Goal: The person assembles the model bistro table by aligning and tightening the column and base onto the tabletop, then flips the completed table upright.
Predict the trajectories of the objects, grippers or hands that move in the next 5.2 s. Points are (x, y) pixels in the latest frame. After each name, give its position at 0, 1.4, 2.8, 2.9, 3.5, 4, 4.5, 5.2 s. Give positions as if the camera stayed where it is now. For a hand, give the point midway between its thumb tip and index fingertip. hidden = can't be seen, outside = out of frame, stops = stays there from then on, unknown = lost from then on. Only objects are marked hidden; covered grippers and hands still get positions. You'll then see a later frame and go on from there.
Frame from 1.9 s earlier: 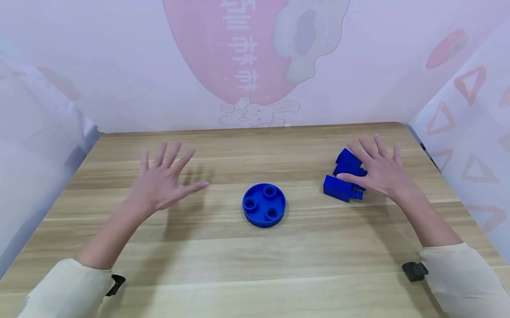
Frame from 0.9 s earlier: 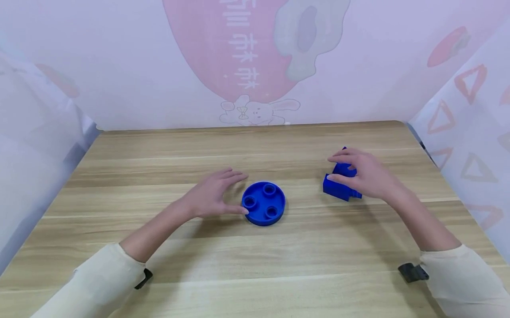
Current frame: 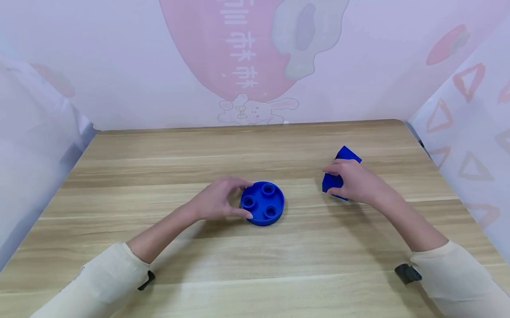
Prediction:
blue threaded table leg: (335, 185) (313, 175) (273, 199) (274, 199) (276, 201) (274, 204) (273, 207) (267, 204)
right hand: (315, 181) (304, 166) (267, 195) (268, 196) (268, 200) (265, 206) (262, 208) (257, 204)

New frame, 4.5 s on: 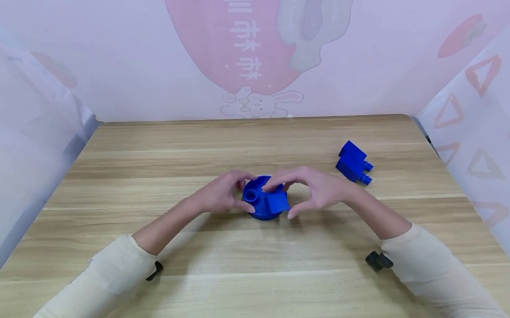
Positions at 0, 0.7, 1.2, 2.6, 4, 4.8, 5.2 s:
blue threaded table leg: (276, 202) (270, 198) (266, 199) (274, 194) (276, 202) stops
right hand: (264, 203) (259, 199) (252, 197) (263, 185) (273, 202) stops

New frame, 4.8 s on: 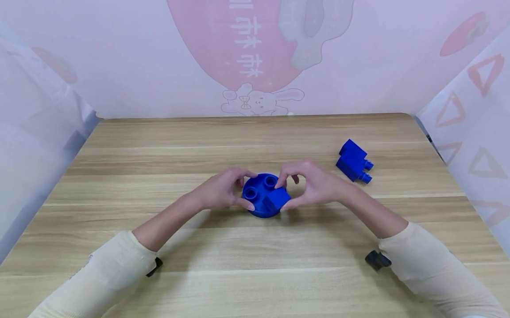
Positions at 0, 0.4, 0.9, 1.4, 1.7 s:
right hand: (270, 200) (269, 200) (269, 200) (271, 199) (281, 188)

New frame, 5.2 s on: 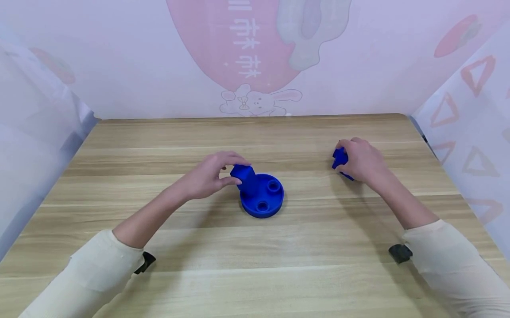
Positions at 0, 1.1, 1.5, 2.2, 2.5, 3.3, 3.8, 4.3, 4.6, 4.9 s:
blue threaded table leg: (343, 167) (337, 167) (319, 164) (282, 177) (271, 185) (263, 195) (266, 194) (270, 194) stops
right hand: (326, 159) (321, 164) (306, 160) (276, 170) (262, 179) (252, 191) (256, 191) (260, 195) stops

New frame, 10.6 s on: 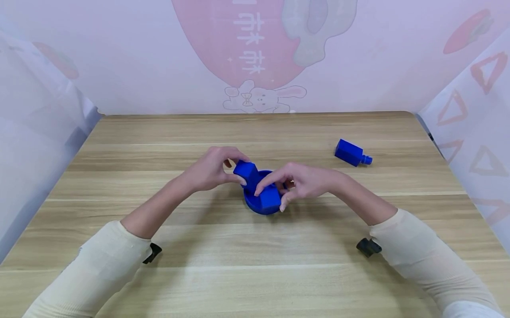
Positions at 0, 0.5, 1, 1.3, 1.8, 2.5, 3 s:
left hand: (239, 173) (240, 174) (241, 173) (242, 173) (241, 173) (255, 197) unknown
right hand: (258, 202) (258, 202) (257, 202) (256, 204) (256, 204) (306, 156) unknown

